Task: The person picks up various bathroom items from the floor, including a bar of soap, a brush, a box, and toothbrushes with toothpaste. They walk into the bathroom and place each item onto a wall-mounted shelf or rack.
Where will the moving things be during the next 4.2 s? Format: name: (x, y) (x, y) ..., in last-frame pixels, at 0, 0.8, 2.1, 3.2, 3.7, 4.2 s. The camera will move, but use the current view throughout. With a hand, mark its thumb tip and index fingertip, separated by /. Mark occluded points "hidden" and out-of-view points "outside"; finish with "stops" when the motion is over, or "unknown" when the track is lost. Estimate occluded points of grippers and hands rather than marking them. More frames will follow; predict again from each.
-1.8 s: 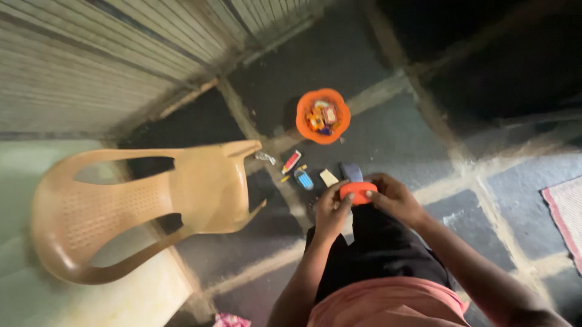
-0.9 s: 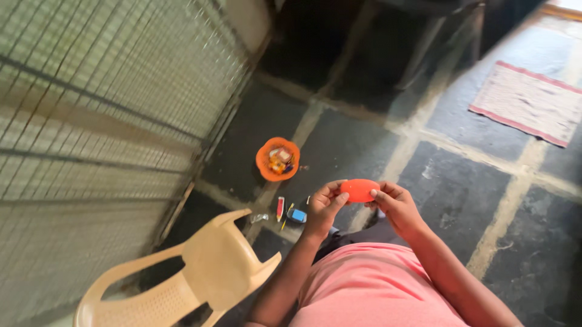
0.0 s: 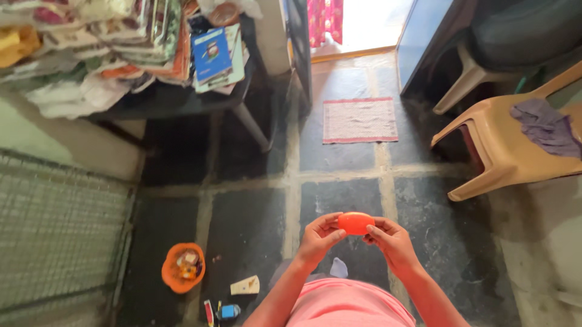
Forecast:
orange oval soap bar: (356, 223) (369, 80) outside outside outside outside
left hand: (343, 232)/(343, 215) (357, 81)/(358, 69) outside outside outside outside
right hand: (371, 228)/(365, 221) (382, 85)/(377, 85) outside outside outside outside

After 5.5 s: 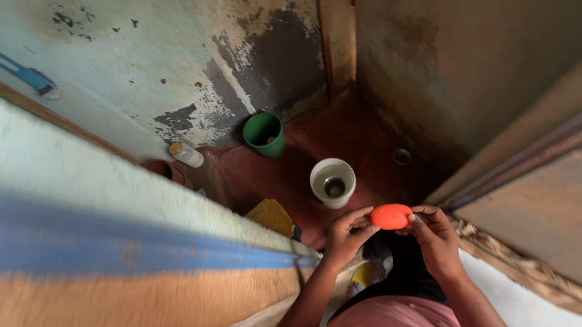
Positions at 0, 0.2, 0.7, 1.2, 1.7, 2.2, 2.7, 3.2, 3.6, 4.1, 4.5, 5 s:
orange oval soap bar: (391, 216) (370, 188) (344, 89) (371, 2) outside outside outside outside hidden hidden hidden hidden
left hand: (376, 227)/(373, 207) (358, 200)/(351, 184) (339, 103)/(328, 96) (361, 7)/outside outside outside outside outside outside outside outside outside
right hand: (413, 216)/(411, 209) (390, 186)/(386, 179) (359, 82)/(347, 77) (386, 8)/outside outside outside outside outside outside outside outside (362, 3)/outside

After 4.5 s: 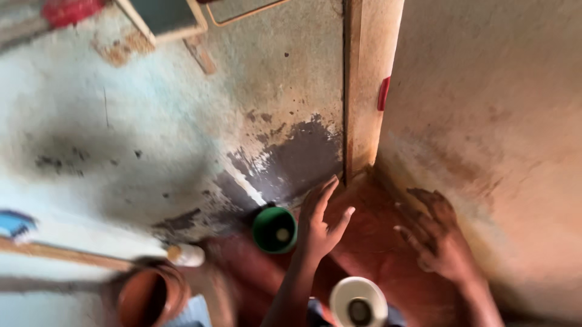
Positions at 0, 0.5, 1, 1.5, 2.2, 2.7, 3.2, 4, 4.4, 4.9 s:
left hand: (351, 209)/(336, 180) (425, 256)/(405, 231) (464, 310)/(444, 283) outside outside outside outside unknown
right hand: (402, 232)/(400, 205) (454, 261)/(444, 230) (483, 309)/(479, 278) outside outside outside outside unknown

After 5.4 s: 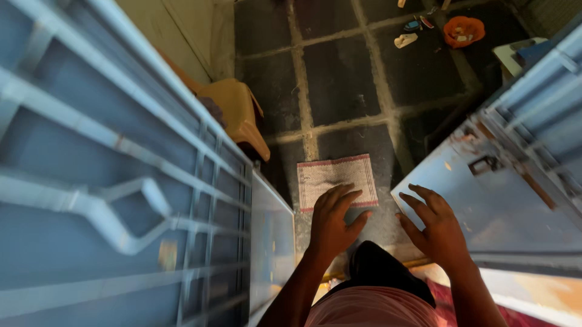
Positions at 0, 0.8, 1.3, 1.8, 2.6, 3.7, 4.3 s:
left hand: (369, 214)/(359, 191) (347, 42)/(341, 29) outside outside outside outside outside
right hand: (400, 216)/(402, 193) (369, 47)/(371, 30) outside outside outside outside outside

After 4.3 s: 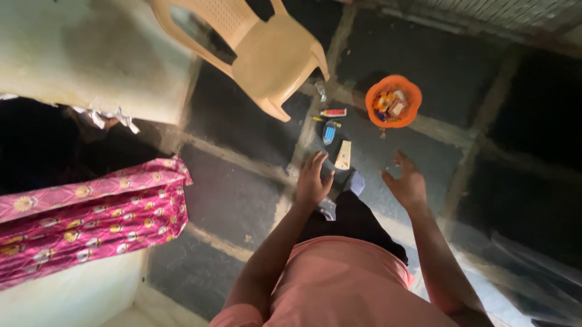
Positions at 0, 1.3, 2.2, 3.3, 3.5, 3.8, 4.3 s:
oval soap dish with blue ridged soap: (329, 133) (329, 133) (331, 136) (357, 138) (366, 139) (380, 139) (351, 154)
left hand: (332, 173)/(325, 153) (305, 154)/(299, 143) (308, 155)/(306, 147) (336, 132)/(340, 124) (341, 130)/(346, 122) (347, 130)/(354, 117) (315, 143)/(334, 121)
right hand: (383, 173)/(398, 151) (326, 152)/(334, 154) (332, 146)/(332, 147) (377, 157)/(375, 153) (389, 158)/(385, 154) (409, 159)/(403, 151) (372, 188)/(379, 173)

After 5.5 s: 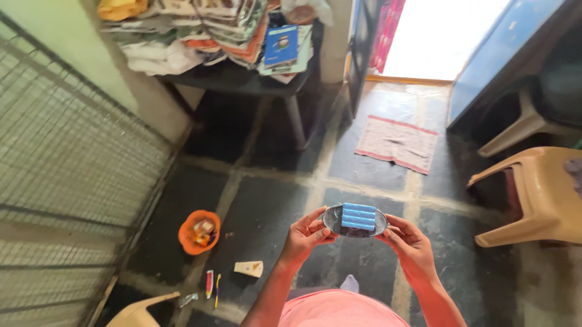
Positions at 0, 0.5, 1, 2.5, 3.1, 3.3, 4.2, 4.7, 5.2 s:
oval soap dish with blue ridged soap: (356, 220) (400, 171) (440, 78) outside outside outside outside outside outside
left hand: (326, 232)/(325, 208) (375, 178)/(373, 161) (415, 82)/(416, 69) outside outside outside outside outside outside
right hand: (387, 232)/(384, 216) (433, 181)/(428, 170) (467, 88)/(464, 82) outside outside outside outside outside outside

